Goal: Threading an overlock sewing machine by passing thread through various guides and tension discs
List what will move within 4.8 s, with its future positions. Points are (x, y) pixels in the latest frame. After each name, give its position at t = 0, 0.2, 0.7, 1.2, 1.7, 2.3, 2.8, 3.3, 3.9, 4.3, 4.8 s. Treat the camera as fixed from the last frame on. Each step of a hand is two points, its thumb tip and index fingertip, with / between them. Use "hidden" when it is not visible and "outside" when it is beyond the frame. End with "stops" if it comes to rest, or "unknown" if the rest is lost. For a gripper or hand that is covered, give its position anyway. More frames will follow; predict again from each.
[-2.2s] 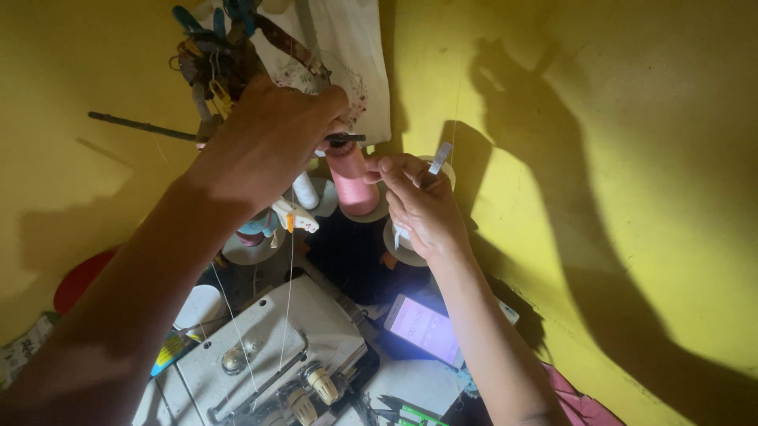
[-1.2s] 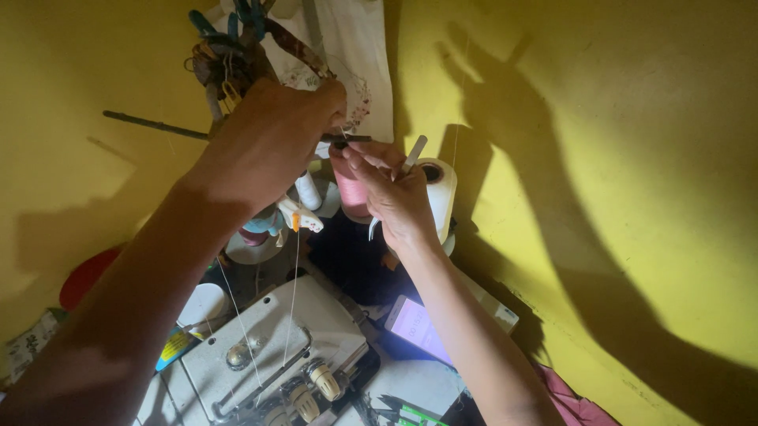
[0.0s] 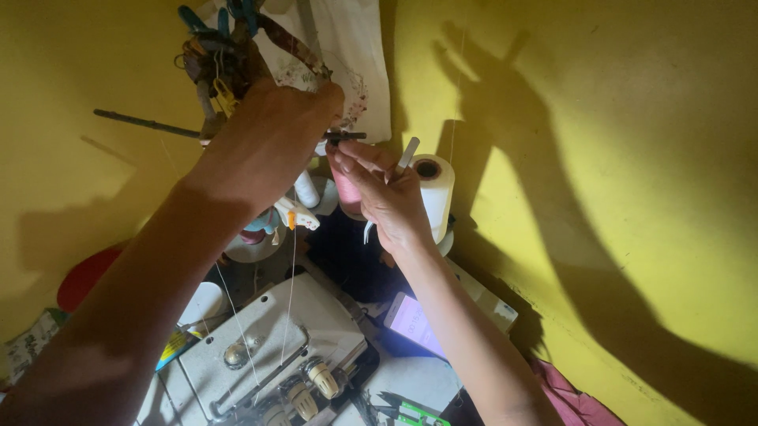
metal tweezers: (391, 181) (391, 182) (393, 179) (398, 165) (402, 145) (423, 157) (389, 167) (417, 303) (422, 343) (436, 385) (433, 383)
pale sewing thread: (338, 133) (337, 132) (338, 133) (341, 129) (339, 128) (353, 124) (339, 140) (349, 240) (321, 267) (291, 273) (294, 269)
left hand: (311, 130)/(314, 134) (302, 132)/(313, 133) (306, 131)/(313, 133) (310, 128)/(315, 130) (309, 126)/(313, 131) (311, 133)/(320, 128) (317, 131)/(319, 140) (361, 331)/(412, 282) (336, 341)/(334, 349) (273, 347)/(279, 355) (266, 343)/(284, 336)
right hand: (344, 165)/(344, 148) (344, 166)/(343, 148) (348, 162)/(344, 145) (346, 146)/(344, 124) (345, 137)/(345, 126) (385, 135)/(368, 125) (339, 152)/(339, 144) (362, 299)/(368, 295) (362, 340)/(368, 336) (386, 378)/(383, 380) (389, 382)/(379, 380)

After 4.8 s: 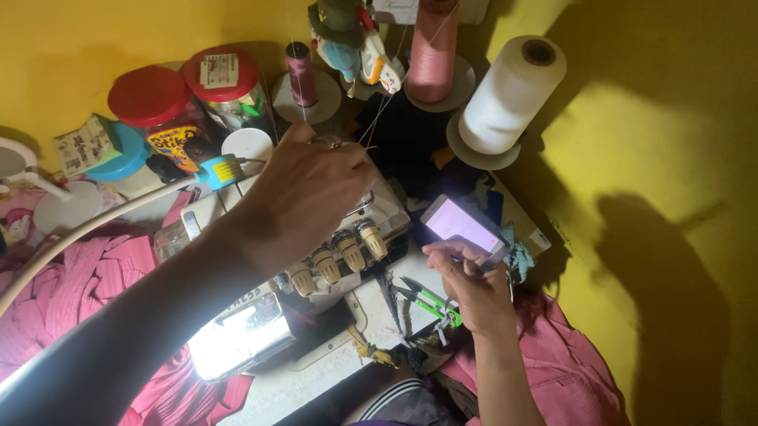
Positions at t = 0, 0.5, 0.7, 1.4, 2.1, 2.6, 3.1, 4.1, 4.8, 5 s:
metal tweezers: (483, 267) (483, 268) (484, 269) (445, 239) (437, 224) (434, 222) (424, 216) (429, 222) (433, 235) (426, 235)
pale sewing thread: (378, 118) (377, 115) (380, 113) (385, 115) (385, 117) (402, 125) (397, 144) stops
left hand: (334, 187)/(352, 186) (336, 188)/(351, 188) (336, 188)/(352, 188) (346, 194)/(341, 218) (333, 203)/(354, 205) (338, 194)/(375, 170) (349, 425)/outside (361, 390)/(368, 372) (362, 392)/(371, 376) (366, 390)/(376, 375)
right hand: (439, 257)/(429, 254) (441, 255)/(431, 252) (442, 255)/(431, 254) (423, 241)/(426, 227) (405, 225)/(414, 212) (403, 220)/(412, 214) (396, 215)/(405, 210) (406, 221)/(409, 216) (407, 232)/(414, 225) (397, 237)/(402, 226)

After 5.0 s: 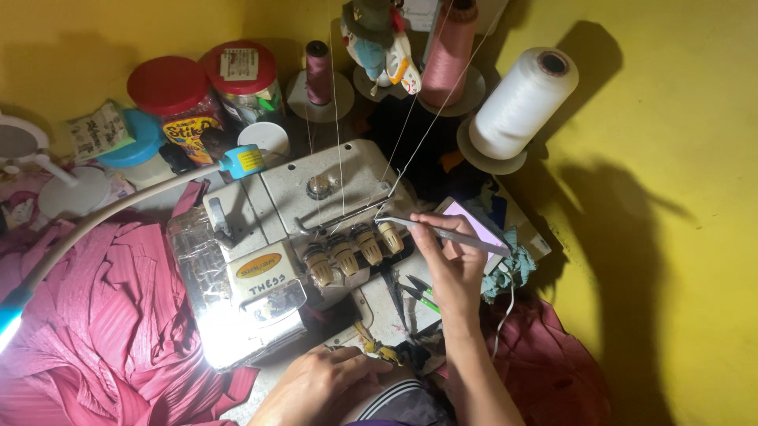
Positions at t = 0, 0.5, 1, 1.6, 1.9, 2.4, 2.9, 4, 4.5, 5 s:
metal tweezers: (445, 233) (448, 240) (443, 258) (479, 241) (452, 261) (435, 300) (430, 299) (442, 315) (442, 320) (441, 323)
pale sewing thread: (419, 144) (416, 147) (415, 147) (419, 144) (417, 144) (414, 149) (414, 149) (408, 157) (404, 164) (404, 163)
left hand: (383, 382)/(391, 369) (379, 385)/(386, 372) (370, 376)/(379, 354) (364, 344)/(372, 337) (366, 325)/(368, 314) (362, 283)/(384, 285) (360, 282)/(378, 287) (356, 302)/(361, 317) (373, 310)/(378, 321) (370, 308)/(379, 322)
right hand: (417, 233)/(422, 223) (420, 237)/(426, 229) (413, 259)/(418, 253) (458, 232)/(466, 229) (426, 256)/(431, 253) (399, 289)/(400, 288) (403, 302)/(401, 295) (486, 314)/(449, 312) (435, 328)/(446, 318) (431, 332)/(443, 326)

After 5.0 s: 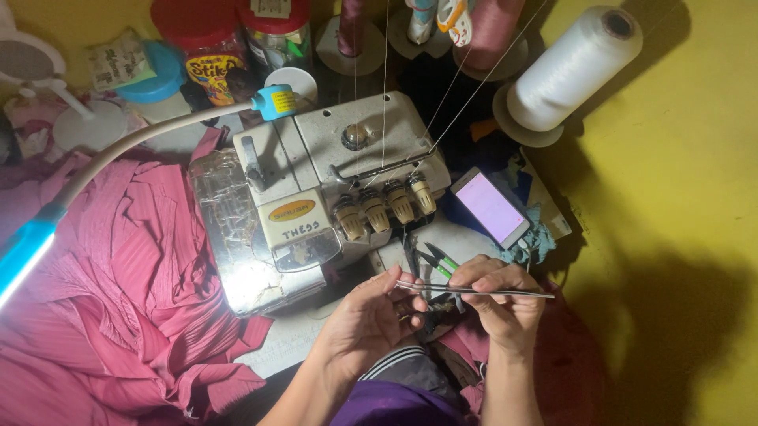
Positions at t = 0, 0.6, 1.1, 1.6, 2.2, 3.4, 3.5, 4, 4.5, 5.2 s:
metal tweezers: (476, 290) (477, 288) (476, 296) (557, 273) (480, 262) (479, 220) (478, 220) (479, 220) (480, 223) (484, 224)
blue gooseneck lamp: (76, 181) (76, 181) (76, 181) (76, 181) (322, 187) (314, 191) (313, 189) (309, 189) (319, 177) (320, 203)
left hand: (400, 269)/(408, 284) (390, 287)/(390, 271) (389, 274)/(392, 285) (267, 296)/(262, 280) (393, 328)/(371, 244) (388, 328)/(395, 256) (388, 327)/(394, 255) (383, 329)/(393, 258) (399, 290)/(414, 234) (393, 267)/(406, 263)
right hand: (465, 298)/(479, 292) (466, 294)/(478, 291) (463, 300)/(475, 298) (533, 270)/(552, 269) (454, 245)/(466, 248) (470, 215)/(478, 217) (470, 215)/(477, 217) (470, 214)/(479, 218) (468, 215)/(466, 218) (471, 213)/(474, 221)

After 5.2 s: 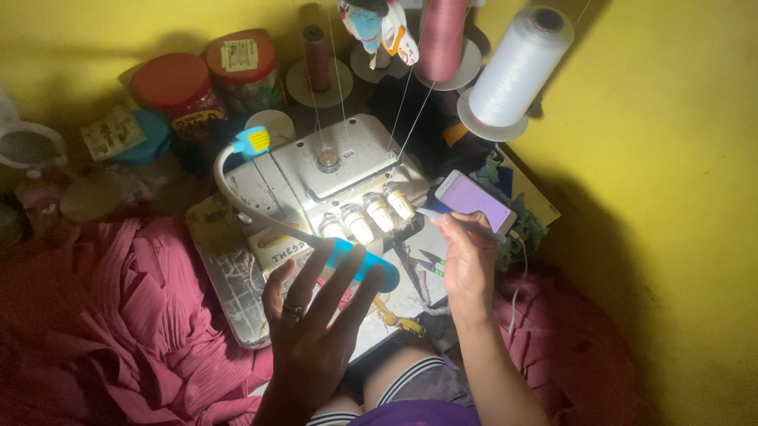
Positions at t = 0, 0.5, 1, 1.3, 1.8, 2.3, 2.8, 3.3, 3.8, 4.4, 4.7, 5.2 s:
blue gooseneck lamp: (290, 231) (288, 205) (284, 205) (283, 208) (280, 208) (282, 209) stops
left hand: (368, 279)/(377, 271) (371, 236)/(383, 226) (374, 238)/(380, 228) (354, 238)/(377, 229) (369, 243)/(373, 232) (369, 244)/(373, 234) (363, 287)/(351, 268) (377, 344)/(395, 329) (384, 316)/(395, 302) stops
right hand: (446, 217)/(449, 224) (446, 219)/(447, 222) (449, 217)/(452, 222) (447, 218)/(449, 222) (443, 216)/(444, 220) (443, 218)/(445, 219) (447, 224)/(451, 223) (443, 219)/(447, 221) (444, 221)/(447, 222) (438, 229)/(445, 222) (436, 230)/(445, 226) (429, 231)/(438, 225)

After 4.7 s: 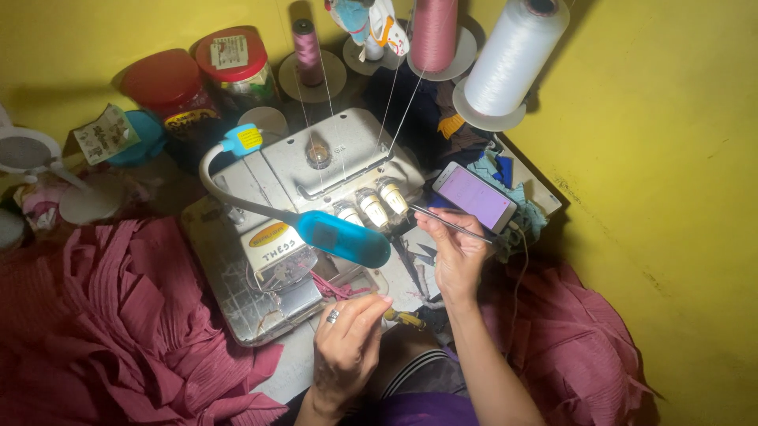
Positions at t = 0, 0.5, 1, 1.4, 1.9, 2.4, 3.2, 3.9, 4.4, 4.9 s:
metal tweezers: (451, 224) (445, 224) (447, 229) (447, 261) (493, 284) (429, 246) (445, 245) (433, 275) (428, 328) (453, 292)
pale sewing thread: (405, 114) (405, 112) (404, 114) (405, 112) (404, 117) (403, 116) (409, 223) (396, 241) (386, 247) (397, 291)
left hand: (378, 312)/(388, 301) (376, 312)/(386, 300) (379, 313)/(388, 301) (370, 295)/(383, 279) (417, 286)/(423, 277) (427, 318)/(436, 308) (397, 333)/(403, 321) (390, 324)/(397, 312) (393, 290)/(395, 268) (378, 304)/(386, 294)
right hand: (432, 222)/(440, 218) (425, 224)/(434, 218) (431, 227)/(437, 223) (436, 262)/(440, 255) (491, 287)/(495, 283) (401, 244)/(391, 239) (423, 237)/(416, 243) (407, 273)/(406, 280) (399, 332)/(398, 328) (437, 275)/(419, 276)

